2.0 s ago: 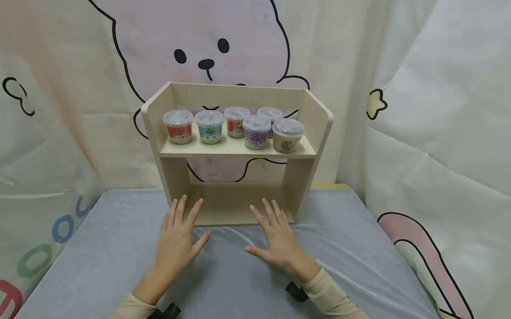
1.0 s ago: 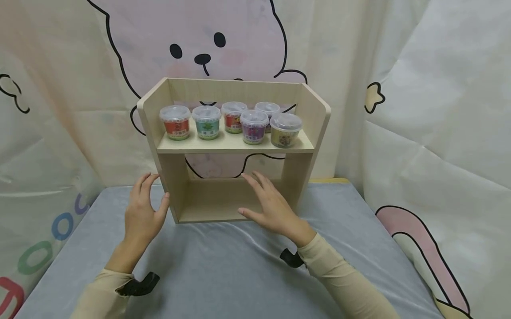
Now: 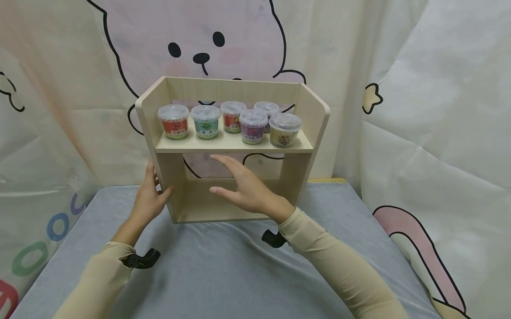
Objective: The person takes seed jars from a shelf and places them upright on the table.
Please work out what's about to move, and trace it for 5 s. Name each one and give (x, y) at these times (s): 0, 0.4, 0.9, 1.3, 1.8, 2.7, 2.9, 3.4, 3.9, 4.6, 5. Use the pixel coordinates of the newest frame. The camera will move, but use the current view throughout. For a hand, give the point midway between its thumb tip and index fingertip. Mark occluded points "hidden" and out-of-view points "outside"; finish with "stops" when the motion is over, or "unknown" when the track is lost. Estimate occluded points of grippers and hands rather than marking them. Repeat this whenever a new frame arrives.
red-label seed jar: (174, 121) (174, 121) (174, 121) (174, 121) (171, 124) (169, 132) (167, 139) (177, 153) (185, 166) (190, 186) (192, 202)
right hand: (213, 172) (198, 148) (189, 122) (180, 114) (178, 116) (172, 123) (170, 131) (182, 143) (192, 158) (195, 182) (196, 198)

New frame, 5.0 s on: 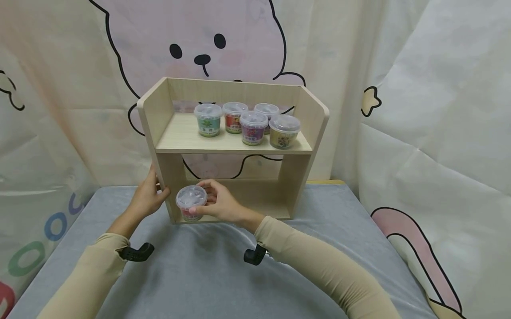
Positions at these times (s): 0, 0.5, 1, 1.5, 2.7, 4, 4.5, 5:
red-label seed jar: (192, 202) (190, 212) (184, 228) (181, 237) stops
right hand: (196, 198) (194, 212) (186, 228) (184, 237) (197, 205) (212, 133) (216, 114) (216, 109)

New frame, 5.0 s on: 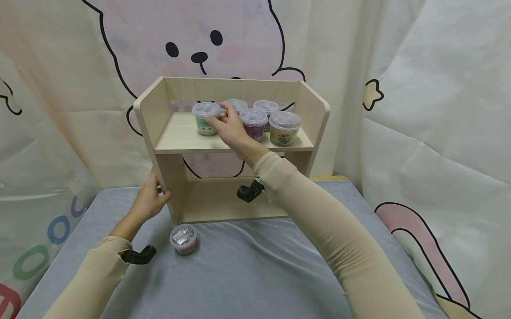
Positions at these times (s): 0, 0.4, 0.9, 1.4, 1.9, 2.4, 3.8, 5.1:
green-label seed jar: (206, 119) (206, 119) (203, 121) (202, 123) (203, 125) (205, 140) (210, 211) (211, 235)
right hand: (214, 108) (212, 106) (210, 111) (208, 114) (207, 114) (210, 130) (216, 210) (215, 233)

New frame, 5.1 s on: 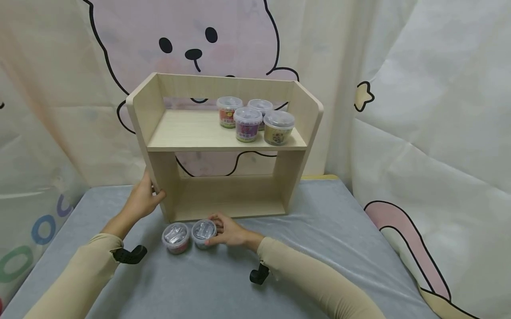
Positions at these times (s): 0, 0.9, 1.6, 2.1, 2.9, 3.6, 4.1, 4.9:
right hand: (208, 232) (214, 222) (229, 199) (237, 188) (261, 146) (261, 117) (253, 112) (243, 117)

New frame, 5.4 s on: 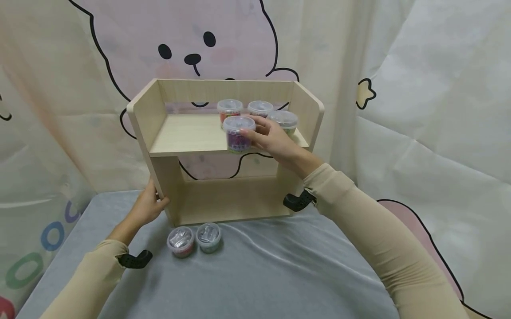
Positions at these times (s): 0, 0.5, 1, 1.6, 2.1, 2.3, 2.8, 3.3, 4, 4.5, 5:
purple-label seed jar: (239, 134) (243, 143) (248, 157) (247, 170) (245, 181) (244, 186) (242, 195) (239, 207) (235, 226) (234, 232) (233, 233)
right hand: (245, 122) (250, 132) (253, 146) (253, 162) (250, 175) (249, 179) (247, 190) (244, 204) (240, 223) (240, 230) (239, 232)

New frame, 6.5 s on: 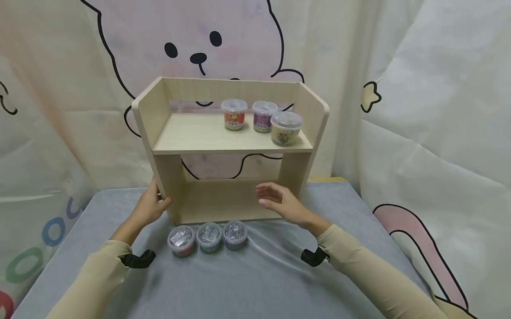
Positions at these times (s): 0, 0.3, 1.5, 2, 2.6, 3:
right hand: (261, 196) (270, 183) (312, 135) (308, 120) (297, 115) (294, 117)

